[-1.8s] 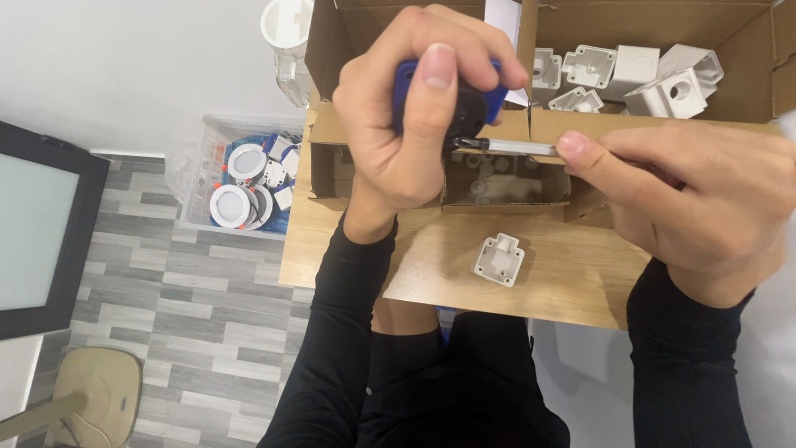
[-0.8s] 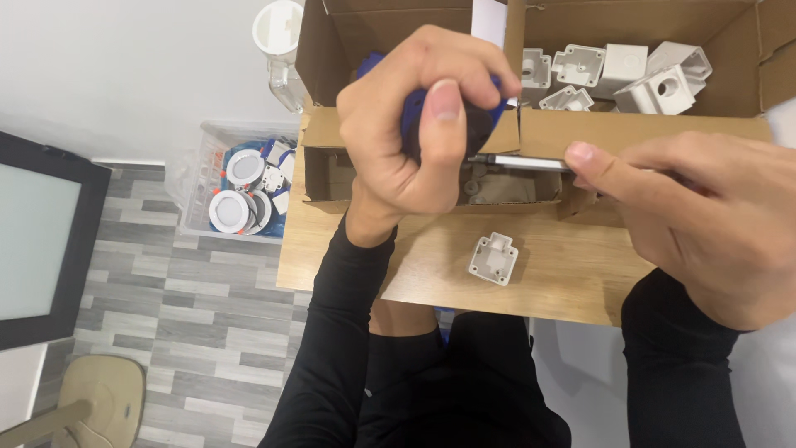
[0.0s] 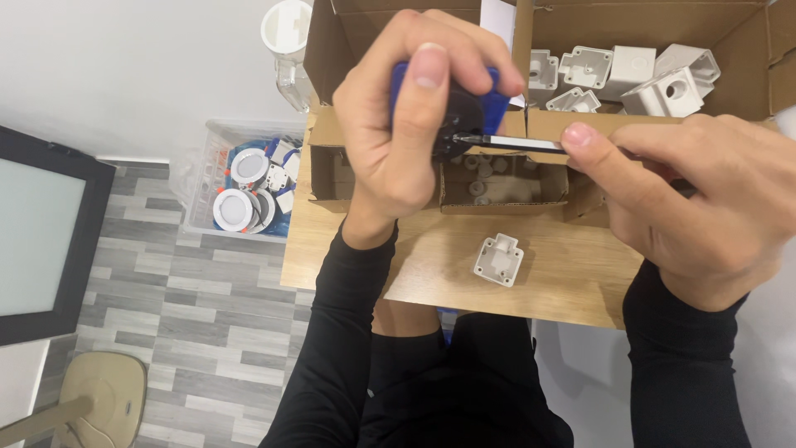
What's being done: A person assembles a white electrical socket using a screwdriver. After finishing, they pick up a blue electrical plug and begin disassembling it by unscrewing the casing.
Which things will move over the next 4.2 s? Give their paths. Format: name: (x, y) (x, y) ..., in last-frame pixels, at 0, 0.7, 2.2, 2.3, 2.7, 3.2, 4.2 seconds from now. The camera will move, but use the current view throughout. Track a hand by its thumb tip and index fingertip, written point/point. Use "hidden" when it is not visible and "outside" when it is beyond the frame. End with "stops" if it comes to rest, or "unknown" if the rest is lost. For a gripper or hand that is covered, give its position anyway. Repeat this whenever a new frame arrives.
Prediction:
blue and black socket with flip lid: (453, 106) (438, 90) (323, 73) (319, 70) (413, 58) (464, 67) (565, 121)
orange-handled screwdriver: (628, 154) (662, 152) (695, 137) (703, 126) (751, 92) (726, 138) (651, 211)
left hand: (428, 56)/(478, 84) (435, 49)/(471, 69) (291, 59)/(342, 42) (273, 61)/(324, 31) (458, 94)/outside (526, 101)/(481, 2) (543, 151)/(622, 9)
right hand: (635, 109)/(573, 132) (605, 141)/(602, 127) (659, 131)/(659, 90) (681, 122)/(685, 79) (724, 72)/(742, 32) (634, 143)/(713, 36) (556, 136)/(599, 126)

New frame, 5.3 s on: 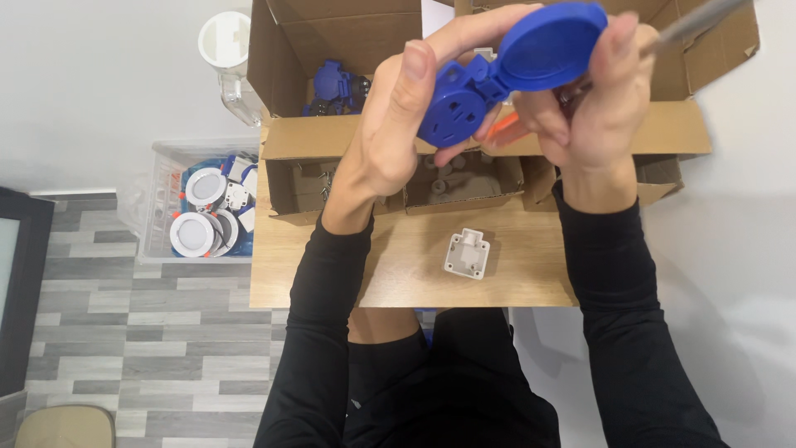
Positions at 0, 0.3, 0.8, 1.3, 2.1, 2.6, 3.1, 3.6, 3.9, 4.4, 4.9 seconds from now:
blue and black socket with flip lid: (470, 100) (468, 92) (472, 123) (459, 99) (483, 108) (482, 98) (492, 104) (490, 114) (499, 102) (487, 98) (441, 55)
orange-handled screwdriver: (609, 72) (576, 138) (579, 163) (591, 85) (596, 134) (629, 135) (636, 145) (621, 191) (642, 172) (625, 173) (592, 142)
left hand: (420, 50)/(537, 17) (405, 45)/(519, 6) (405, 84)/(532, 20) (405, 44)/(522, 32) (459, 103)/(524, 1) (513, 151)/(499, 26) (506, 140)/(512, 40) (480, 125)/(499, 60) (513, 158)/(489, 37) (495, 138)/(500, 15) (444, 83)/(439, 3)
right hand: (623, 40)/(505, 67) (495, 155)/(502, 67) (476, 186)/(513, 95) (611, 44)/(508, 67) (470, 162)/(531, 57) (577, 150)/(586, 35) (534, 96)/(563, 52) (536, 116)/(549, 136) (577, 163)/(619, 16) (528, 117)/(548, 95) (494, 87)/(531, 43)

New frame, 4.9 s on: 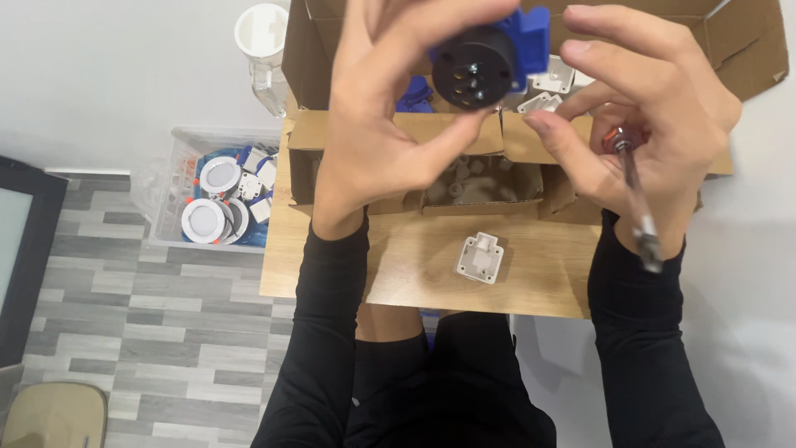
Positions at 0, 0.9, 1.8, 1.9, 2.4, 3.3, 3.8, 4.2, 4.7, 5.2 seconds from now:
blue and black socket with flip lid: (488, 60) (406, 36) hidden hidden hidden hidden hidden hidden hidden hidden
orange-handled screwdriver: (626, 156) (483, 257) (544, 237) (568, 231) (639, 213) (643, 239) (649, 229) (644, 229) (627, 221) (615, 220)
white plastic socket housing: (480, 258) hidden (488, 230) (502, 212) (586, 162) (621, 149) (616, 156) (620, 160) (625, 154) (619, 148)
left hand: (485, 88)/(494, 9) (456, 42)/(415, 22) (494, 76)/(482, 46) (522, 109)/(514, 68) (571, 178)/(597, 103) (546, 187)/(598, 87) (549, 179)/(595, 89) (558, 176)/(598, 89) (567, 174)/(596, 82) (564, 173)/(586, 77)
right hand: (531, 96)/(574, 55) (470, 287)/(465, 256) (505, 263)/(479, 214) (508, 259)/(496, 187) (548, 186)/(582, 132) (561, 188)/(602, 195) (539, 198)/(622, 173) (551, 210)/(602, 157) (552, 219)/(602, 148) (545, 208)/(599, 145)

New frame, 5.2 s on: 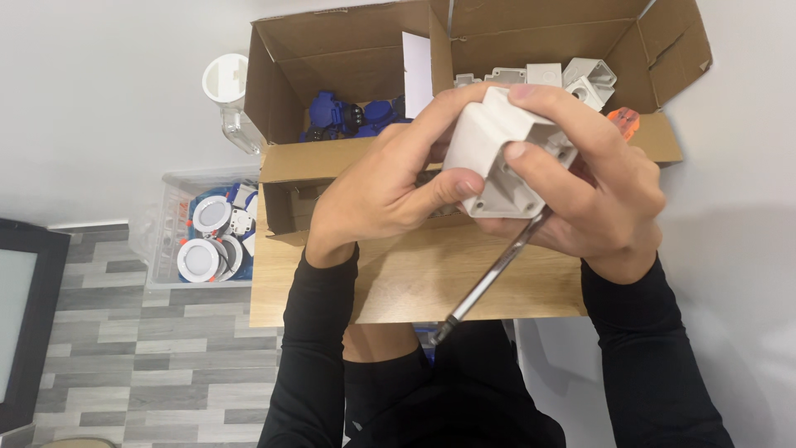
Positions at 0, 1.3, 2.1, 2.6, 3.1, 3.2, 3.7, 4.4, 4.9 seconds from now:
orange-handled screwdriver: (542, 217) (544, 204) (540, 205) (546, 206) (575, 202) (595, 204) (624, 186) (604, 191) (579, 189)
white plastic socket housing: (507, 153) (497, 123) (493, 117) (498, 129) (475, 125) (467, 120) (460, 118) (461, 127) (475, 125)
left hand: (482, 179)/(500, 90) (483, 161)/(482, 64) (482, 163)/(474, 59) (472, 170)/(482, 63) (446, 173)/(448, 35) (437, 168)/(437, 30) (435, 168)/(427, 26) (493, 180)/(452, 62) (494, 161)/(448, 94)
right hand: (480, 213)/(517, 149) (483, 175)/(514, 125) (480, 154)/(508, 132) (484, 191)/(526, 135) (507, 175)/(565, 155) (522, 168)/(566, 168) (558, 143)/(565, 142) (533, 180)/(566, 120) (499, 176)/(551, 111)

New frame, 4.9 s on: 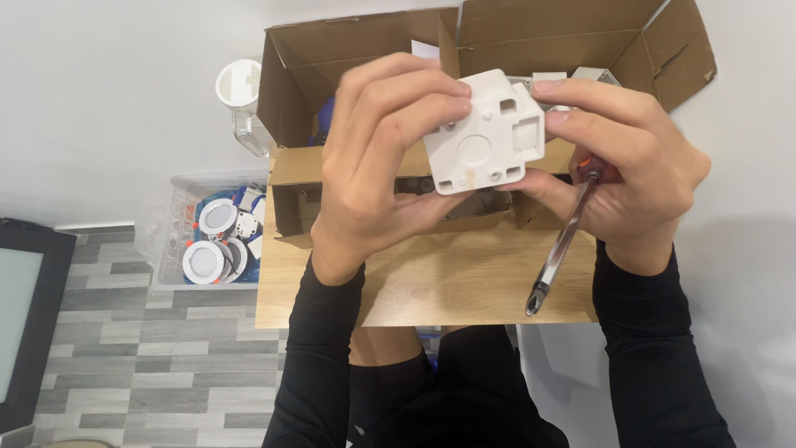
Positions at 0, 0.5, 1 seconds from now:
orange-handled screwdriver: (585, 197) (575, 217) (571, 235)
white plastic socket housing: (484, 133) (495, 140) (490, 150)
left hand: (503, 167)/(459, 103) (489, 176)/(456, 123) (472, 172)/(444, 156)
right hand: (506, 183)/(558, 120) (525, 169)/(543, 168) (547, 153)/(523, 180)

